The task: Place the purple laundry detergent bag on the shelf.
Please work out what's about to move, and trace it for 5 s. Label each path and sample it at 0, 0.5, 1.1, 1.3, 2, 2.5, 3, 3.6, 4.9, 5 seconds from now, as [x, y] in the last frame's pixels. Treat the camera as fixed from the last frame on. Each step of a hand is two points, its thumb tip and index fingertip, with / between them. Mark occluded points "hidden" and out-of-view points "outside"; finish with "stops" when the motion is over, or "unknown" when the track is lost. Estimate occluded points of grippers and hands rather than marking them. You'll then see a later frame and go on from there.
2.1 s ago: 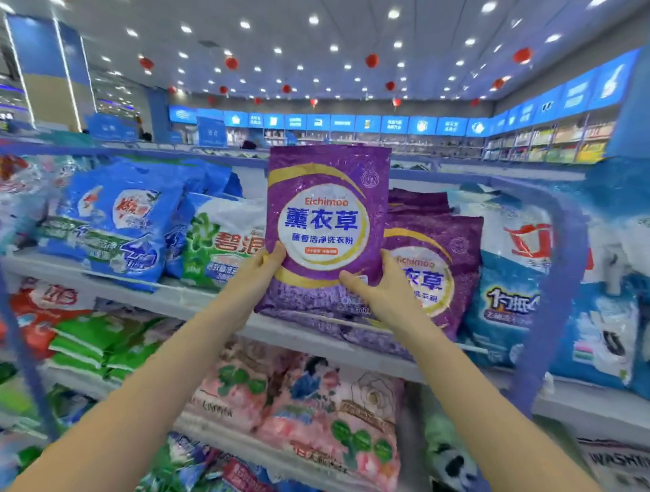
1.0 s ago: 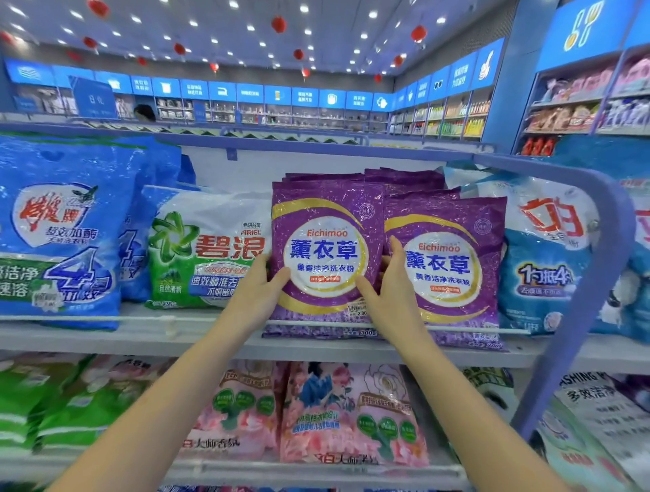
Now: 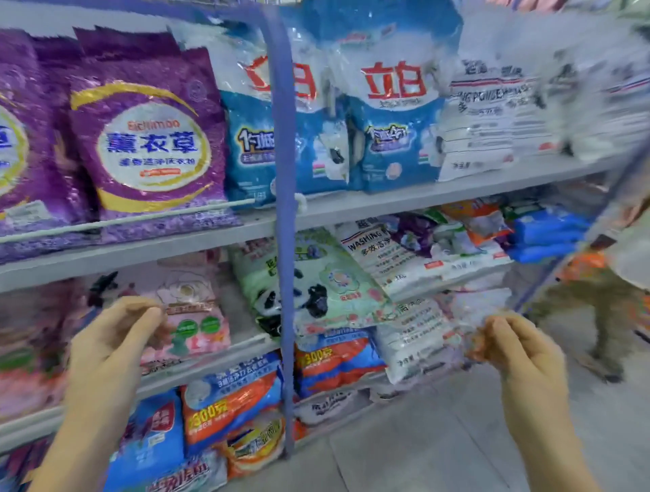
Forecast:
purple lavender detergent bag: [411, 231] [411, 231] [411, 231] [411, 231] [417, 229] [477, 231] [497, 247] [507, 223] [519, 165] [529, 155]
left hand: [157, 310]/[174, 314] [352, 310]/[379, 313] [383, 253]/[405, 252] [382, 258]/[400, 259] [418, 277]/[425, 277] [466, 272]/[427, 254] [471, 235]/[454, 235] [523, 243]/[465, 230] unknown
right hand: [488, 310]/[471, 330] [605, 307]/[595, 330] [527, 245]/[530, 255] [457, 240]/[455, 245] [418, 234]/[410, 228] [478, 203]/[478, 209] [498, 192]/[496, 200] [515, 174]/[507, 193] [525, 72]/[541, 96] [528, 73]/[532, 98]

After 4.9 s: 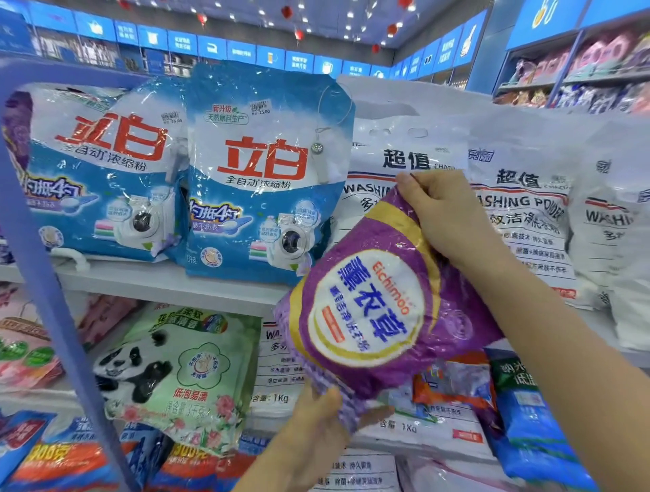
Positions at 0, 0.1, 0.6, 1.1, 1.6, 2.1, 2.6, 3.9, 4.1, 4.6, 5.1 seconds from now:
purple lavender detergent bag: [374, 304] [374, 293] [353, 293] [365, 304] [331, 337] [31, 435] outside outside outside outside outside
right hand: [394, 173]/[414, 210] [397, 174]/[399, 211] [402, 228]/[425, 241] [398, 215]/[397, 231] [338, 240]/[338, 257] [22, 274]/[32, 258] outside outside/[10, 150] outside/[7, 145] outside/[1, 154] outside/[25, 155]

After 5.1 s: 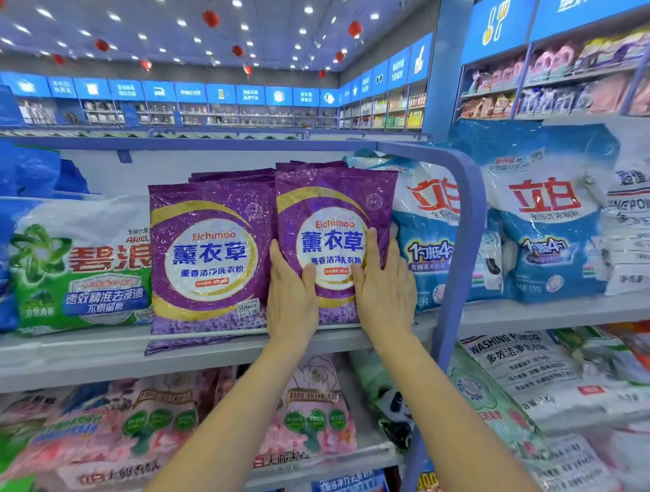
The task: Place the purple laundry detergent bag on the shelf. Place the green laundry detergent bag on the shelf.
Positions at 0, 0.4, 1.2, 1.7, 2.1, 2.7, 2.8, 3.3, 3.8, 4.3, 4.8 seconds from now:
green and white Ariel detergent bag: [589, 347] [589, 347] [589, 347] [589, 347] [589, 347] [584, 347] [589, 346] outside outside outside outside
left hand: [309, 259]/[272, 236] [297, 282]/[280, 256] [600, 430]/[643, 449] [591, 398]/[614, 406] [574, 380]/[598, 387] outside outside outside/[638, 381] outside [649, 366]/[647, 372] outside
right hand: [354, 262]/[376, 228] [412, 293]/[419, 261] outside outside outside [595, 387]/[583, 363] [591, 370]/[588, 359] outside outside outside outside

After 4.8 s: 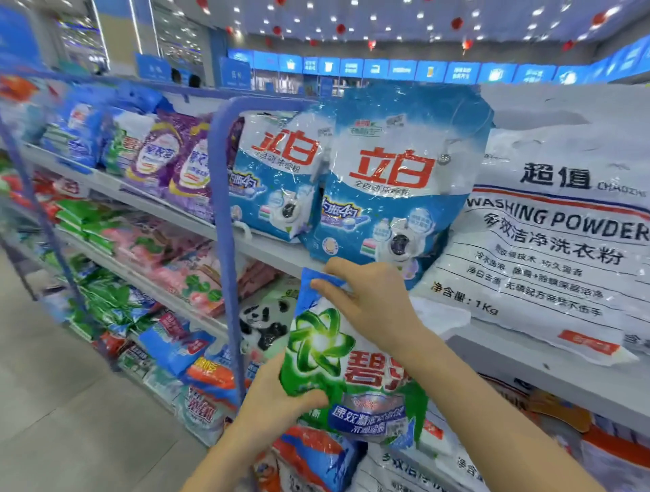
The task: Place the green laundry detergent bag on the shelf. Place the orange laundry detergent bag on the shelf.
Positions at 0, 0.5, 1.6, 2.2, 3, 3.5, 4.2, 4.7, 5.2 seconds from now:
green and white Ariel detergent bag: [355, 365] [208, 322] [39, 172] [126, 133] [130, 148] stops
left hand: [331, 404]/[326, 363] [201, 376]/[198, 340] outside/[25, 177] [98, 137]/[102, 130] [101, 129]/[111, 128] [76, 122]/[81, 114] [67, 185]/[54, 185] [121, 286]/[85, 293] [246, 343]/[236, 359]
right hand: [317, 271]/[329, 278] [138, 247]/[160, 249] [69, 163]/[80, 159] [120, 141]/[131, 130] [118, 144]/[136, 132] [82, 138]/[102, 125] outside outside outside

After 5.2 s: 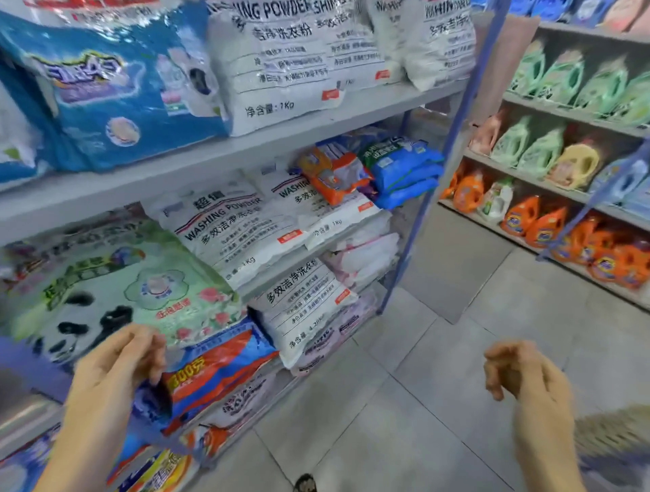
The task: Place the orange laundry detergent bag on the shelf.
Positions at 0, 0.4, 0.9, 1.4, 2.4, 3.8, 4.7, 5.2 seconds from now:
orange Tide detergent bag: [334, 171] [334, 171] [334, 171] [340, 174] [326, 195] [272, 169] [179, 245] hidden
left hand: [146, 329]/[162, 345] [199, 266]/[222, 275] [264, 244]/[291, 246] [272, 245]/[296, 245] [328, 167]/[285, 186] [294, 188]/[270, 146] [225, 267]/[112, 307] unknown
right hand: [544, 341]/[482, 348] [458, 214]/[441, 241] [349, 198]/[346, 189] [334, 195]/[323, 177] [364, 125]/[341, 145] [209, 36]/[238, 62] [202, 124]/[194, 187] unknown

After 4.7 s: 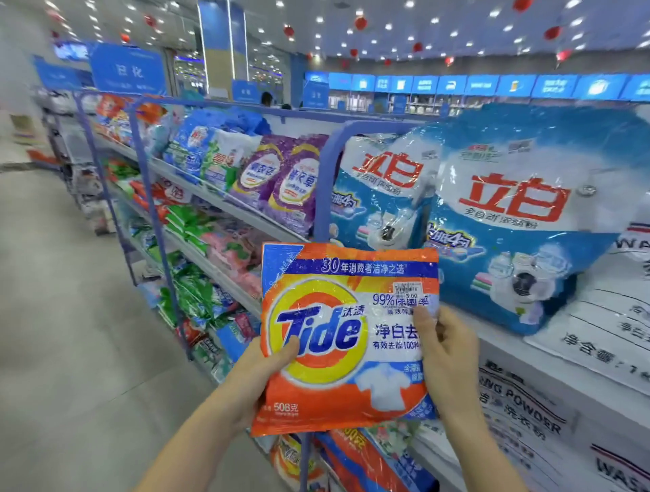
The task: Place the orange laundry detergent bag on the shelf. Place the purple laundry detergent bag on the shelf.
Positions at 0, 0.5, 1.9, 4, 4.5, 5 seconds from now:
orange Tide detergent bag: [347, 338] [161, 281] [25, 167] [172, 130] stops
left hand: [312, 357]/[314, 330] [74, 262]/[106, 267] outside [132, 112]/[137, 113] [111, 110]/[115, 107] [91, 140]/[89, 141]
right hand: [421, 302]/[410, 330] [201, 248]/[193, 256] [41, 159]/[40, 158] [127, 113]/[142, 116] [103, 115]/[110, 114] [39, 150]/[44, 154]

